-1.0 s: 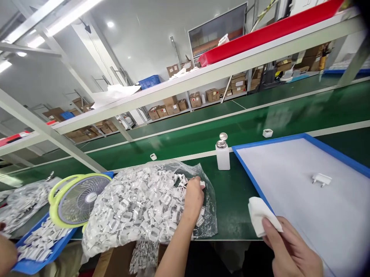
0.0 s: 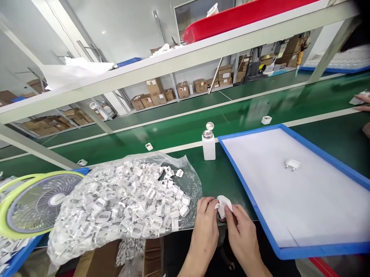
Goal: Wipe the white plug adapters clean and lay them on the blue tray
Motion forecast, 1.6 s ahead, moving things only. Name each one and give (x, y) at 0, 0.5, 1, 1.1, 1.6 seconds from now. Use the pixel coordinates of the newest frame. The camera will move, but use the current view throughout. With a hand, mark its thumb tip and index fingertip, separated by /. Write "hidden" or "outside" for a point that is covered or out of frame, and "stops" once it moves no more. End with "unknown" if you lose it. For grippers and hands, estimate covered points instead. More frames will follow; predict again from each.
white plug adapter: (217, 206) (216, 209) (213, 209) (213, 209) (215, 214)
white wiping cloth: (224, 205) (234, 203) (219, 214) (219, 217) (226, 209)
left hand: (214, 210)/(222, 203) (213, 221)/(218, 194) (205, 210)/(217, 204) (204, 210)/(217, 204) (208, 213)/(222, 213)
right hand: (227, 208)/(222, 212) (238, 208)/(231, 209) (222, 226)/(216, 232) (223, 228)/(215, 233) (227, 205)/(224, 217)

